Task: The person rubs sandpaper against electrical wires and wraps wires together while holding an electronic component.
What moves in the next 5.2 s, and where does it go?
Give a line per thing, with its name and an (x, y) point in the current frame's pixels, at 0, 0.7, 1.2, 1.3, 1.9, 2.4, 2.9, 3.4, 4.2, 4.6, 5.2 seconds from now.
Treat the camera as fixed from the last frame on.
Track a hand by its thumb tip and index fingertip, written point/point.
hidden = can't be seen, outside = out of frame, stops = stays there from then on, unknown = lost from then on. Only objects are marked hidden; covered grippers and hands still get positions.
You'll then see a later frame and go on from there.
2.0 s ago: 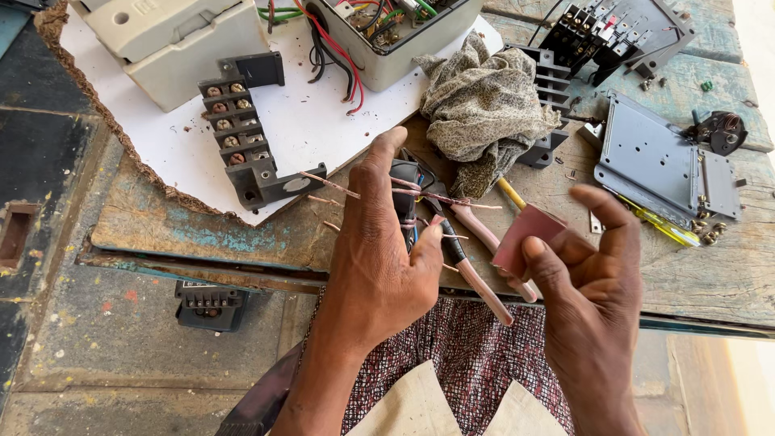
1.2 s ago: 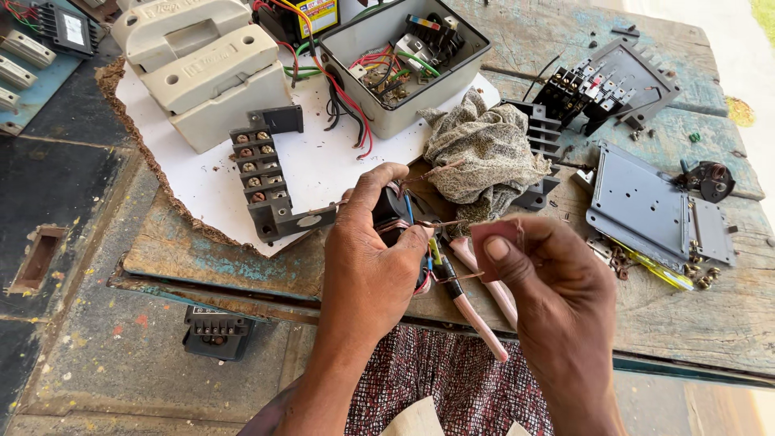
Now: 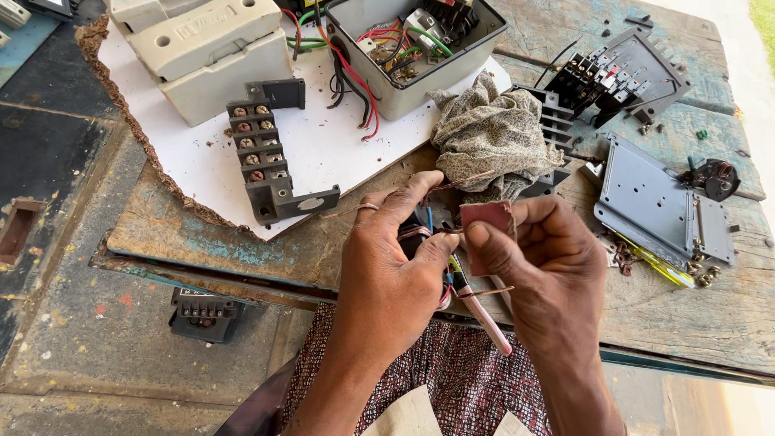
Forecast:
black electronic component with copper wires: (415, 233) (419, 236) (422, 235) (424, 235) (420, 233) (425, 237) (422, 235) (421, 236) (415, 224) (407, 219) (405, 226)
reddish piece of sandpaper: (487, 231) (488, 249) (496, 258) (499, 248) (497, 254) (494, 259) (494, 269) (493, 255) (495, 253) (502, 266) (503, 256)
left hand: (453, 239)/(439, 172) (463, 233)/(443, 171) (465, 235)/(443, 176) (463, 241)/(445, 183) (456, 238)/(430, 176) (460, 238)/(436, 175) (463, 236)/(440, 169) (455, 240)/(432, 171) (463, 251)/(462, 178) (462, 245)/(451, 173) (465, 245)/(452, 178)
right hand: (482, 227)/(499, 219) (479, 229)/(485, 213) (481, 236)/(489, 224) (484, 223)/(490, 214) (476, 240)/(485, 237) (487, 225)/(494, 223) (479, 236)/(490, 234) (485, 214)/(491, 218) (481, 215)/(486, 217) (490, 229)/(497, 231) (498, 217)/(504, 225)

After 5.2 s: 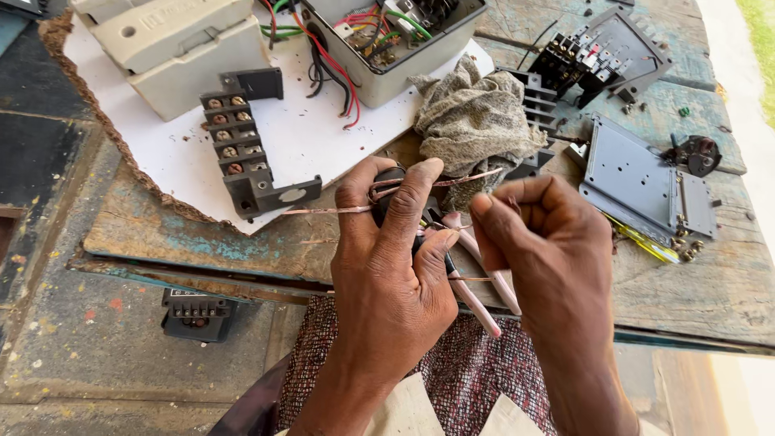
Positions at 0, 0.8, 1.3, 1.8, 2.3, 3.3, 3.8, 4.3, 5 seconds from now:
black electronic component with copper wires: (387, 211) (406, 227) (388, 210) (402, 212) (416, 215) (411, 232) (406, 233) stops
reddish piece of sandpaper: (490, 239) (491, 232) (490, 242) (487, 251) (496, 256) (500, 246) (497, 259) (522, 227) (512, 250)
left hand: (450, 228)/(432, 159) (445, 226)/(424, 164) (452, 231)/(433, 159) (456, 237)/(458, 171) (460, 239)/(469, 183) (451, 230)/(435, 164) (447, 232)/(428, 164) (440, 226)/(419, 164) (450, 229)/(424, 172)
right hand: (483, 199)/(491, 206) (488, 194)/(496, 205) (480, 205)/(488, 212) (473, 210)/(480, 217) (481, 216)/(486, 220) (495, 208)/(497, 215) (486, 218)/(499, 221) (521, 184)/(529, 194) (500, 213)/(512, 206)

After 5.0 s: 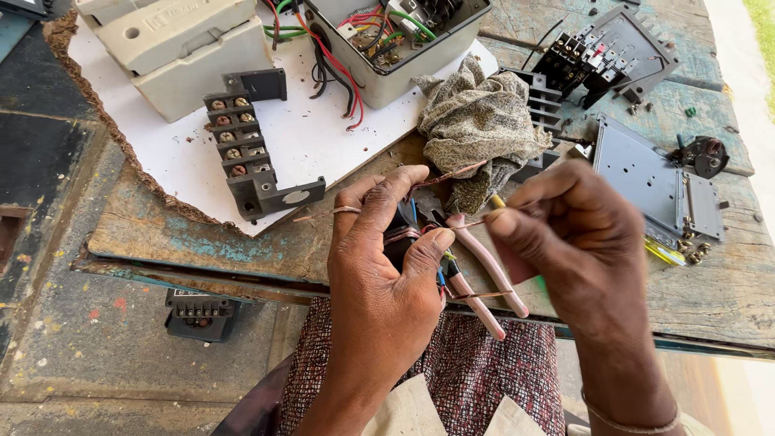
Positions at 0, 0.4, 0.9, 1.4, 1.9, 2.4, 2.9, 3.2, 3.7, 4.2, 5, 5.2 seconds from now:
black electronic component with copper wires: (401, 237) (409, 243) (413, 242) (413, 243) (416, 242) (411, 239) (421, 235) (408, 218) (422, 221) (422, 220) (411, 220) (410, 218)
reddish piece of sandpaper: (513, 252) (496, 244) (490, 261) (492, 249) (494, 234) (503, 230) (504, 233) (507, 237) (501, 240) (501, 246) (507, 247) (508, 253)
left hand: (450, 231)/(424, 173) (457, 236)/(441, 179) (458, 234)/(437, 175) (457, 236)/(435, 179) (460, 240)/(441, 183) (453, 236)/(432, 179) (466, 245)/(446, 175) (467, 244)/(456, 173) (480, 250)/(477, 185) (470, 248)/(473, 189) (464, 244)/(458, 179) (460, 240)/(456, 177)
right hand: (501, 214)/(514, 208) (487, 208)/(507, 203) (478, 230)/(505, 217) (484, 217)/(507, 210) (483, 208)/(506, 201) (488, 206)/(511, 201) (495, 198)/(503, 197) (494, 199)/(502, 200) (484, 203)/(493, 202) (485, 218)/(495, 214) (496, 216)/(504, 212) (502, 229)/(511, 224)

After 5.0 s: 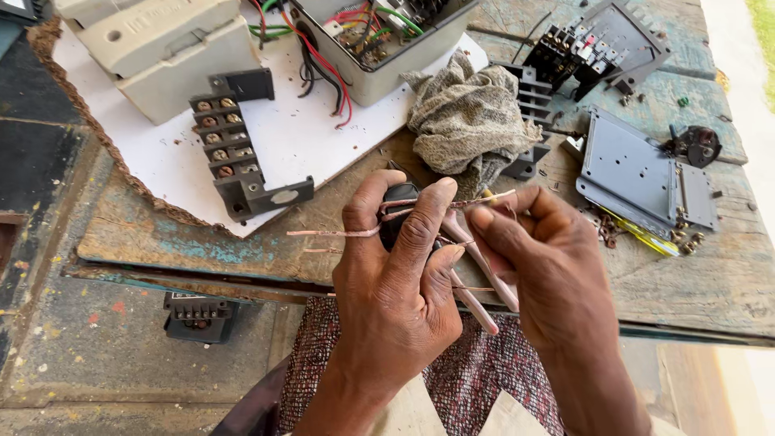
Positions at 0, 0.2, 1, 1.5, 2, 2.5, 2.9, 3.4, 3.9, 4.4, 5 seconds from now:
black electronic component with copper wires: (397, 222) (396, 220) (402, 240) (395, 239) (399, 236) (418, 237) (413, 239) (414, 241) (403, 240) (417, 240) (416, 240)
reddish piece of sandpaper: (496, 246) (498, 252) (490, 250) (533, 225) (529, 221) (491, 241) (481, 254) (484, 251) (499, 254) (485, 259) (485, 255)
left hand: (452, 244)/(441, 180) (448, 240)/(439, 178) (439, 237)/(416, 172) (437, 232)/(416, 174) (438, 233)/(416, 177) (457, 243)/(442, 180) (452, 241)/(441, 186) (454, 243)/(443, 197) (445, 234)/(430, 187) (455, 251)/(456, 200) (455, 243)/(449, 189)
right hand: (485, 216)/(493, 211) (491, 228)/(501, 223) (487, 219)/(493, 219) (535, 192)/(543, 197) (533, 245)/(520, 205) (515, 241)/(484, 216) (498, 245)/(469, 229) (492, 239)/(465, 231) (503, 251)/(482, 245) (506, 252)/(480, 248) (511, 242)/(484, 238)

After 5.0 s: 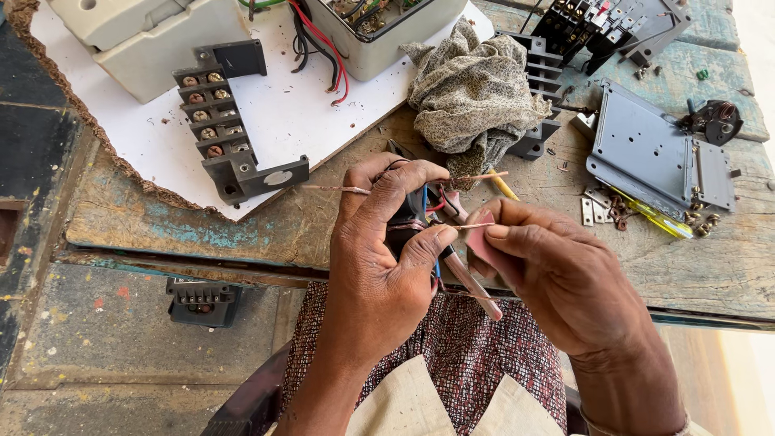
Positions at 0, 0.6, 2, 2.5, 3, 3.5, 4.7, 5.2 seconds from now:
black electronic component with copper wires: (409, 225) (400, 245) (418, 257) (419, 261) (418, 259) (420, 262) (402, 242) (406, 243)
reddish piece of sandpaper: (484, 242) (492, 214) (465, 200) (473, 210) (480, 205) (476, 206) (468, 192) (464, 193)
left hand: (451, 229)/(443, 171) (404, 202)/(401, 160) (421, 207)/(429, 176) (419, 212)/(424, 185) (415, 205)/(428, 180) (412, 212)/(424, 182) (423, 207)/(412, 173) (429, 206)/(417, 167)
right hand: (511, 228)/(483, 225) (502, 236)/(486, 184) (440, 199)/(469, 191) (447, 199)/(477, 186) (456, 201)/(486, 186) (453, 195)/(479, 186) (445, 196)/(473, 188) (443, 200)/(473, 189)

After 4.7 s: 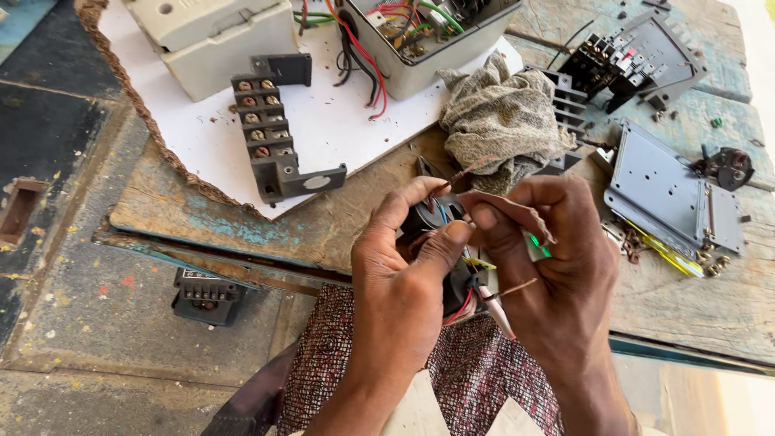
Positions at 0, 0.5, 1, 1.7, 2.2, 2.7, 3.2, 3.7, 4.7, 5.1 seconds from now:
black electronic component with copper wires: (442, 252) (446, 253) (448, 256) (451, 258) (449, 262) (454, 266) (449, 265) (444, 263) (438, 256) (439, 256)
reddish piece of sandpaper: (509, 211) (504, 211) (506, 215) (521, 225) (529, 215) (538, 211) (536, 205) (551, 216) (565, 222) (570, 224)
left hand: (466, 221)/(455, 189) (472, 221)/(460, 184) (467, 232)/(457, 197) (475, 226)/(458, 190) (463, 226)/(454, 189) (466, 227)/(460, 194) (461, 227)/(455, 192) (457, 224)/(450, 189) (459, 235)/(443, 195) (465, 228)/(446, 188)
right hand: (487, 213)/(514, 208) (484, 216)/(512, 209) (489, 217)/(518, 213) (500, 226)/(528, 220) (502, 214)/(528, 206) (511, 205)/(538, 199) (513, 206)/(540, 201) (517, 209)/(543, 211) (539, 214)/(560, 205) (540, 217)/(565, 210)

